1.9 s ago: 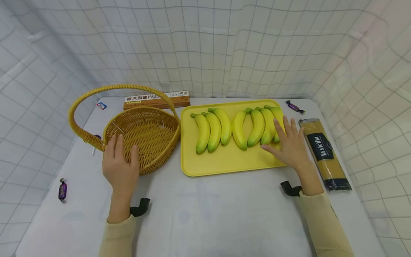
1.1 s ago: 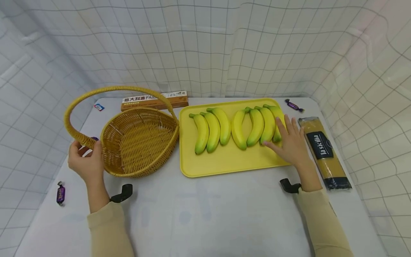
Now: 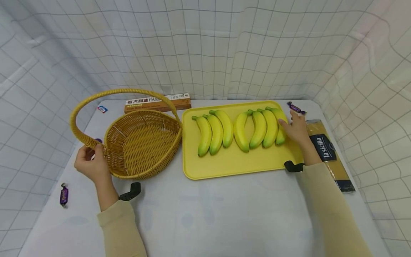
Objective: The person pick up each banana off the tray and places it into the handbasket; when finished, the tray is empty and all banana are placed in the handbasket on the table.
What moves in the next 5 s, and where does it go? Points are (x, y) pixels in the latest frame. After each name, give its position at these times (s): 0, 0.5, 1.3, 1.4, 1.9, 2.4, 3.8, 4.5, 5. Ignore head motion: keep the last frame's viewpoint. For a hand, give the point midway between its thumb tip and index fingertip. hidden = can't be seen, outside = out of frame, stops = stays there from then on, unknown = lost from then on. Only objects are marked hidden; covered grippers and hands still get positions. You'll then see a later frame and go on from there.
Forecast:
yellow banana with green tips: (281, 124) (281, 124) (280, 122) (280, 122) (280, 117) (240, 119) (140, 122) (145, 125) (152, 128)
right hand: (279, 115) (278, 117) (277, 119) (276, 120) (277, 114) (237, 116) (134, 121) (139, 127) (146, 131)

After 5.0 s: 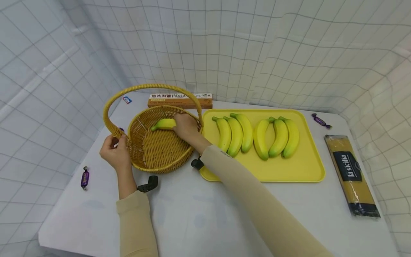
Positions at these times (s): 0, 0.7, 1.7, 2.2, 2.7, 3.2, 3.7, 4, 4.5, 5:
right hand: (167, 126) (165, 120) (242, 134) (291, 127) (292, 131) (290, 134) (289, 136) (290, 136) (291, 138) (298, 138)

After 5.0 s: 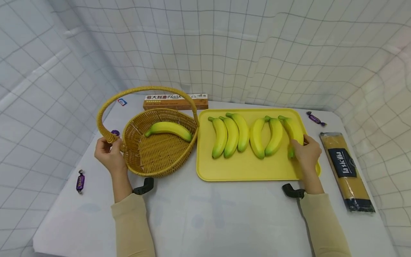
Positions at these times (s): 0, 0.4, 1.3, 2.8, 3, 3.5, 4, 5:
yellow banana with green tips: (296, 133) (291, 125) (217, 129) (160, 130) (163, 133) (165, 133) stops
right hand: (294, 136) (287, 128) (217, 133) (159, 130) (161, 132) (164, 133) (164, 133) (190, 145)

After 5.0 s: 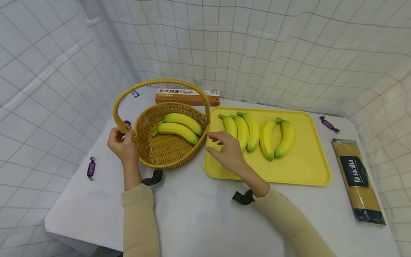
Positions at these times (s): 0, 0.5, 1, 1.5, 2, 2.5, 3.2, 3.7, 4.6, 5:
yellow banana with green tips: (288, 137) (288, 137) (288, 137) (288, 137) (288, 137) (288, 137) (290, 135) (293, 135) (294, 130) (279, 129)
right hand: (200, 141) (257, 143) (286, 136) (287, 132) (284, 132) (282, 133) (284, 135) (289, 136) (288, 130) (272, 127)

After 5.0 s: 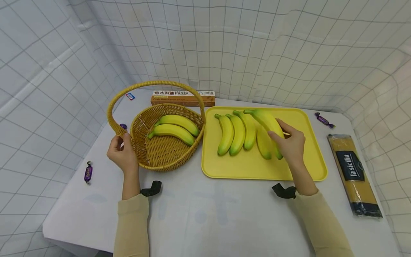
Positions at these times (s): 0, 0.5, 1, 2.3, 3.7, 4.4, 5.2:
yellow banana with green tips: (271, 126) (231, 124) (181, 116) (166, 137) (163, 136) (163, 136) (166, 138)
right hand: (267, 124) (226, 124) (177, 117) (160, 137) (160, 137) (160, 140) (187, 137)

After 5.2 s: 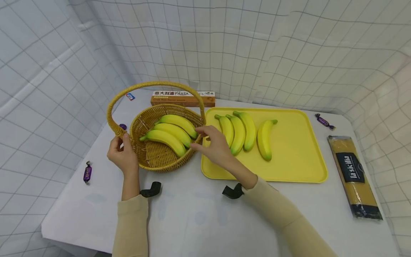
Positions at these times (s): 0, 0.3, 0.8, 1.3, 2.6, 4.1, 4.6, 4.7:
yellow banana with green tips: (264, 138) (264, 138) (264, 138) (264, 138) (265, 134) (245, 131) (205, 137) (202, 135)
right hand: (187, 138) (220, 135) (259, 129) (266, 131) (260, 139) (241, 140) (205, 147) (201, 147)

